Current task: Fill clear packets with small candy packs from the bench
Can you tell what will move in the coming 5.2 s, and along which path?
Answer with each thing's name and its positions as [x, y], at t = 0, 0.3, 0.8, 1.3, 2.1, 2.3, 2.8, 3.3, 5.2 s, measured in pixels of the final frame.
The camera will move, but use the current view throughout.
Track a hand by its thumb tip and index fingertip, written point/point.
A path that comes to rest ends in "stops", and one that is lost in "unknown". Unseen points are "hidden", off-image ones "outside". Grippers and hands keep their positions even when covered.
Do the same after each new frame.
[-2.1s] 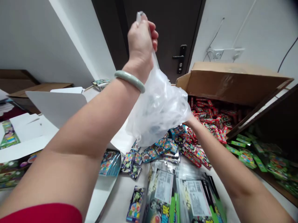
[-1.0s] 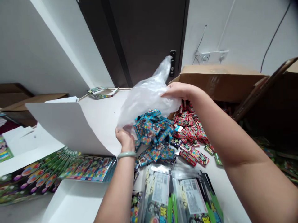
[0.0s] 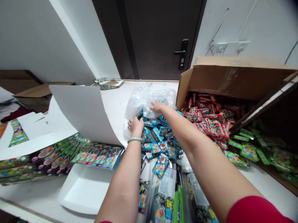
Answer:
large translucent plastic bag: [150, 104] [147, 110] stops
clear packet with black and green print: [163, 197] [163, 197] [163, 197] [163, 196] [160, 188] [161, 199] [164, 210] [160, 210] [168, 219]
left hand: [141, 118]/[137, 117] [153, 127]/[150, 120] [154, 158]/[163, 148] [152, 201]/[154, 186] [164, 210]/[157, 180] [163, 199]/[159, 180] [173, 211]/[170, 194] [157, 212]/[160, 197] unknown

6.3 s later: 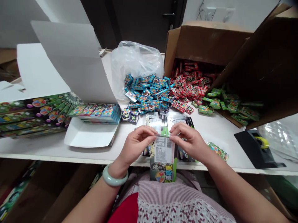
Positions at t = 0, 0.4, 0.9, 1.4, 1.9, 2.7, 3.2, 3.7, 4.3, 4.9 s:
clear packet with black and green print: [163, 158] [162, 159] [161, 159] [162, 160] [163, 159] [165, 155] [166, 152] stops
left hand: [156, 137]/[153, 137] [159, 140]/[155, 135] [158, 136]/[157, 135] [157, 139]/[158, 142] [157, 142]/[158, 140] [156, 135]/[156, 134] [159, 133]/[157, 131] stops
right hand: [171, 138]/[172, 139] [168, 140]/[169, 139] [167, 133]/[170, 135] [171, 139]/[170, 139] [172, 141]/[169, 139] [181, 135]/[178, 127] [200, 137]/[201, 133] [202, 134]/[202, 134] stops

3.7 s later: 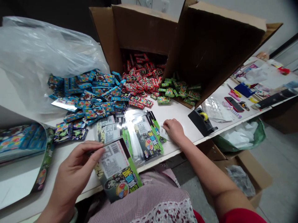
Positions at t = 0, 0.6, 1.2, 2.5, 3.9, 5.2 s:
clear packet with black and green print: [118, 169] [118, 169] [117, 169] [116, 167] [112, 182] [104, 140]
green candy pack: hidden hidden hidden hidden [149, 108] [161, 100]
left hand: [103, 149]/[101, 148] [104, 151]/[101, 148] [103, 151]/[101, 148] [103, 152]/[100, 148] [107, 155]/[106, 155] [68, 138]/[70, 132]
right hand: [163, 126]/[164, 127] [165, 127]/[164, 127] [163, 127]/[164, 127] [164, 126]/[163, 126] [119, 144]/[124, 146] [163, 104]/[160, 98]

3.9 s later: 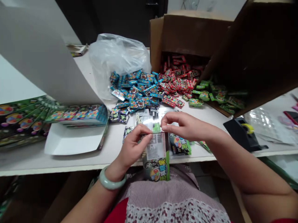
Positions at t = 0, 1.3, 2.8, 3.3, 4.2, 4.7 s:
clear packet with black and green print: [156, 156] [143, 125] [152, 127] [154, 130] [150, 128] [150, 127]
green candy pack: [196, 103] [194, 101] [196, 111] [178, 127] [166, 124] hidden
left hand: [151, 135]/[151, 135] [123, 117]/[123, 114] [151, 136]/[151, 116] [150, 141]/[151, 119] [147, 141]/[146, 121] [147, 140]/[145, 120]
right hand: [164, 129]/[167, 132] [196, 105]/[193, 99] [194, 117]/[194, 106] [182, 136]/[172, 123] [171, 124]/[166, 116] [167, 120]/[164, 114]

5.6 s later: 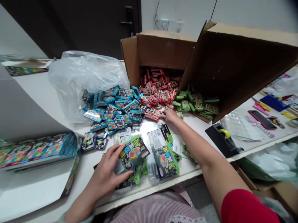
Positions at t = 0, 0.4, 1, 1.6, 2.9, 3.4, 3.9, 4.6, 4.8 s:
clear packet with black and green print: [130, 154] [128, 150] [131, 156] [129, 156] [128, 155] [128, 152] [131, 163] [130, 165] [127, 164]
red candy pack: [161, 114] [163, 116] [149, 146] hidden hidden hidden hidden hidden hidden
purple candy pack: hidden hidden hidden hidden hidden [152, 125] [151, 151] [151, 155] [151, 154]
left hand: [128, 167]/[124, 145] [129, 160]/[123, 139] [130, 172]/[123, 147] [128, 170]/[122, 146] [126, 167]/[122, 145] [127, 166]/[118, 144] [130, 179]/[122, 153] [127, 183]/[123, 155] [125, 180]/[119, 154]
right hand: [160, 116]/[162, 113] [166, 118]/[168, 115] [157, 148]/[151, 131] [148, 135]/[145, 137] [143, 112]/[145, 109] [156, 130]/[156, 112] [156, 151]/[151, 137] [157, 156]/[147, 147] [156, 153]/[148, 142]

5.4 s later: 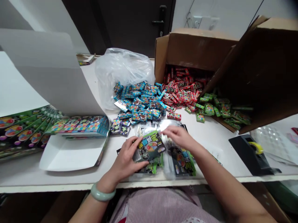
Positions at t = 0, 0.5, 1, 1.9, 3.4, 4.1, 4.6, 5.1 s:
clear packet with black and green print: [148, 147] [138, 143] [143, 143] [153, 151] [158, 174] [155, 180] [156, 180] [157, 171]
blue candy pack: hidden [171, 110] [177, 132] [176, 146] [156, 152] [156, 157] [156, 158] [156, 148]
left hand: [145, 159]/[143, 137] [138, 153]/[132, 133] [144, 154]/[139, 133] [150, 164]/[150, 140] [146, 151]/[145, 150] [151, 153]/[150, 157] [152, 161]/[153, 155] [149, 151]/[147, 146]
right hand: [163, 130]/[162, 134] [173, 106]/[171, 107] [174, 128]/[175, 124] [178, 157]/[169, 138] [166, 149]/[163, 148] [162, 154]/[165, 157] [166, 159]/[164, 159] [206, 142]/[204, 141]

